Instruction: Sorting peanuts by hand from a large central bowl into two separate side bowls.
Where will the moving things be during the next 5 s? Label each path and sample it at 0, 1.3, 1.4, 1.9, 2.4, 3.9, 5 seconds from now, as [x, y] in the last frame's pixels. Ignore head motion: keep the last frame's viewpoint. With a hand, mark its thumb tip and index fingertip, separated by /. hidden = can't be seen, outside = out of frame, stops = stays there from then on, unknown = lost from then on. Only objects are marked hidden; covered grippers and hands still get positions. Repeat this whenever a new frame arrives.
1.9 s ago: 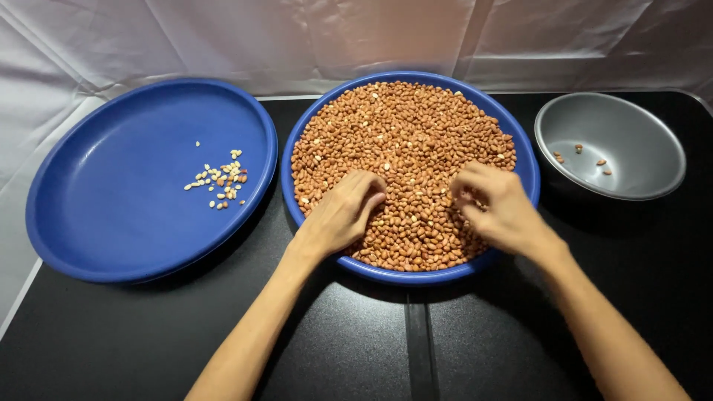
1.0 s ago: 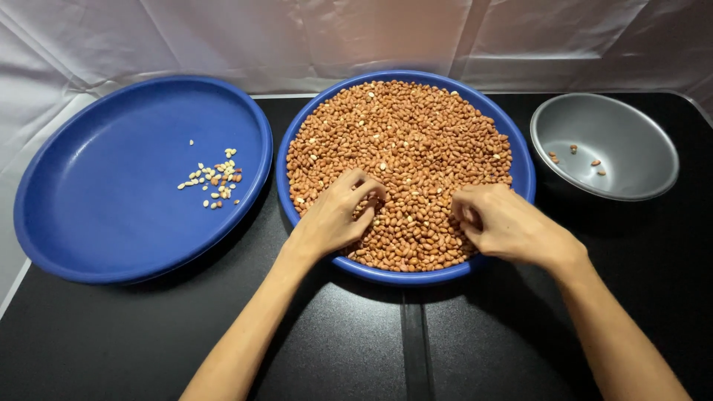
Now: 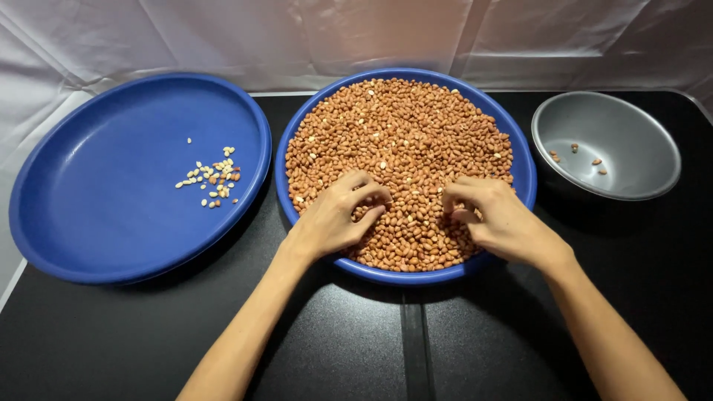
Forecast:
small brown peanut: hidden [505, 158] [535, 143] [601, 171] stops
left hand: [383, 209]/[389, 200] [383, 205]/[387, 199] [381, 206]/[385, 202] [383, 205]/[388, 204] [382, 212]/[388, 203] [245, 163]/[246, 151] [394, 144]/[408, 135]
right hand: [451, 216]/[449, 217] [506, 165]/[501, 154] [541, 147]/[534, 141] [509, 173]/[502, 161] [427, 221]/[430, 215] [470, 195]/[465, 195] [446, 156]/[409, 139]

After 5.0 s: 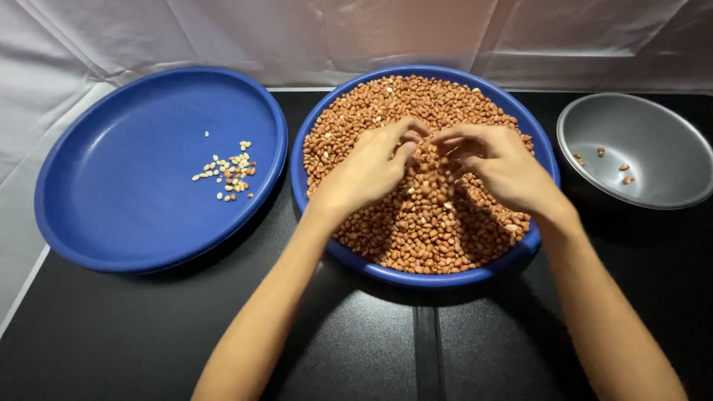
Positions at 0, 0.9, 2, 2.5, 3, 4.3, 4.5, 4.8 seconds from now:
left hand: [414, 144]/[428, 135] [408, 196]/[416, 180] [416, 206]/[425, 192] [393, 185]/[410, 159] [385, 181]/[400, 162] [394, 202]/[403, 191] [408, 193]/[413, 195] [420, 187]/[425, 190]
right hand: [467, 158]/[429, 139] [427, 205]/[425, 193] [459, 193]/[454, 193] [485, 190]/[470, 180] [467, 193]/[467, 194] [457, 189]/[454, 192] [446, 192]/[444, 193] [426, 198]/[425, 199]

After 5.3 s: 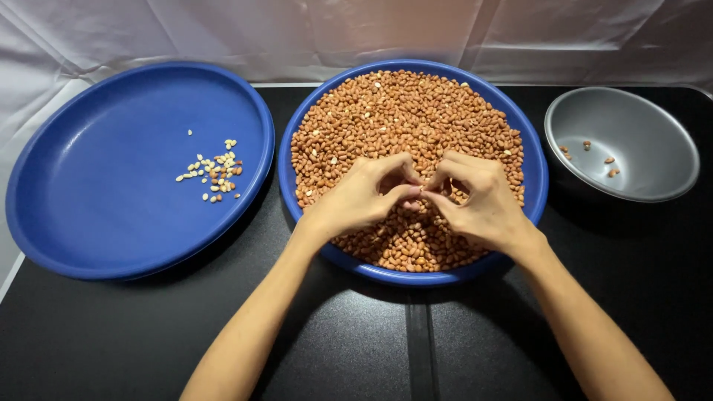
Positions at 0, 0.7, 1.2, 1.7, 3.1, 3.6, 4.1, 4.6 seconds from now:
reddish-brown peanut: [422, 190] [307, 145] [247, 179] [191, 211] stops
left hand: [418, 191]/[418, 188] [307, 150]/[309, 148] [278, 143]/[290, 127] [348, 157]/[337, 139] [398, 226]/[415, 206] [399, 215]/[417, 194] [388, 239]/[402, 217] [403, 238]/[411, 226]
right hand: [423, 193]/[431, 192] [441, 184]/[449, 182] [456, 178]/[461, 179] [483, 189]/[460, 159] [452, 182]/[443, 181] [483, 188]/[467, 176] [469, 194]/[465, 188] [472, 195]/[474, 188]

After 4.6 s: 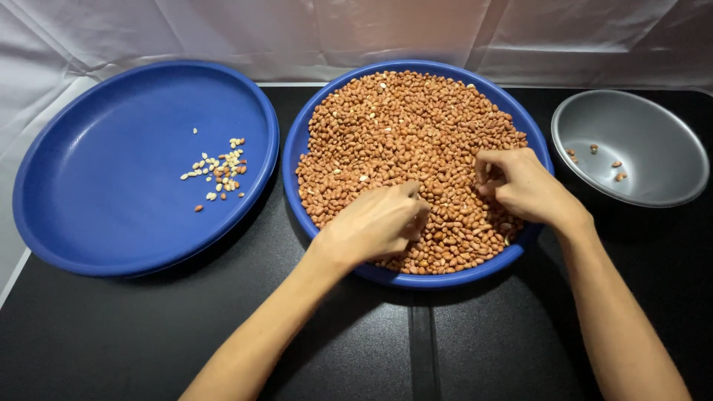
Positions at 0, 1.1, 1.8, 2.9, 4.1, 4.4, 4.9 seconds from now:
pale split peanut: hidden [449, 194] [400, 174] [242, 140] stops
left hand: [408, 238]/[416, 227] [432, 201]/[455, 177] [404, 178]/[405, 175] [377, 225]/[378, 167] [391, 174]/[402, 161] [374, 157]/[385, 148] [369, 150]/[345, 129]
right hand: [478, 197]/[480, 190] [448, 196]/[443, 137] [462, 183]/[448, 156] [456, 227]/[442, 174] [468, 109]/[463, 97] [450, 119]/[446, 113] [430, 144]/[420, 144]

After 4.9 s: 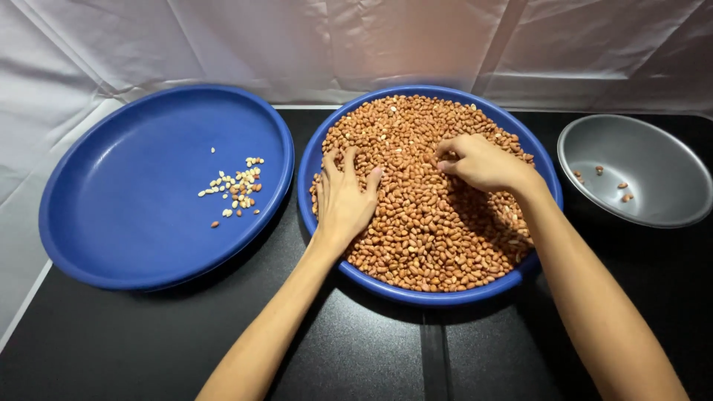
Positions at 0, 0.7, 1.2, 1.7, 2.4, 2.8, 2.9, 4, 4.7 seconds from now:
left hand: [381, 170]/[357, 150] [380, 177]/[380, 168] [374, 174]/[375, 167] [379, 177]/[384, 169] [398, 180]/[403, 175] [397, 183]/[401, 181] [391, 184]/[394, 184] [387, 182]/[387, 180] [382, 181]/[378, 178]
right hand: [439, 164]/[428, 165] [386, 115]/[385, 106] [380, 132]/[379, 136] [409, 160]/[397, 157] [464, 186]/[435, 187] [487, 184]/[442, 181] [476, 182]/[445, 181] [407, 165]/[400, 166] [401, 178]/[397, 180]

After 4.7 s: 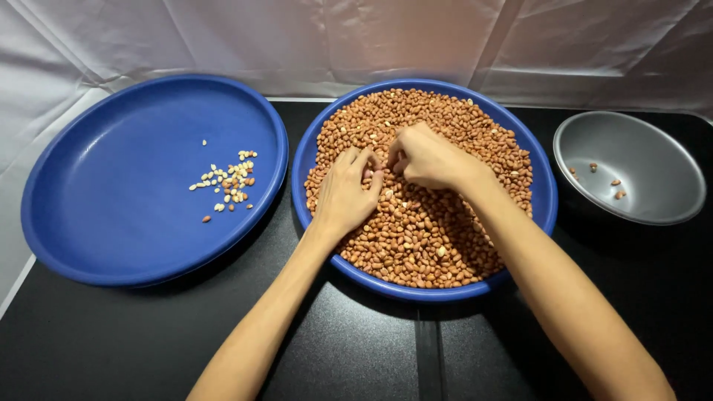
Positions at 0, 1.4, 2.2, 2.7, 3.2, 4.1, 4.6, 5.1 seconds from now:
dark shriveled peanut: hidden [460, 178] [454, 170] [503, 162] [602, 193] stops
left hand: [381, 176]/[377, 173] [389, 177]/[391, 176] [389, 177]/[392, 174] [389, 176]/[393, 173] [392, 176]/[393, 177] [398, 179]/[395, 169] [391, 205]/[392, 196] [396, 204]/[394, 195]
right hand: [399, 174]/[396, 175] [458, 183]/[456, 170] [456, 172]/[445, 170] [499, 165]/[492, 156] [603, 166]/[597, 146] [426, 235]/[428, 227] [452, 208]/[448, 200] [457, 198]/[450, 196]

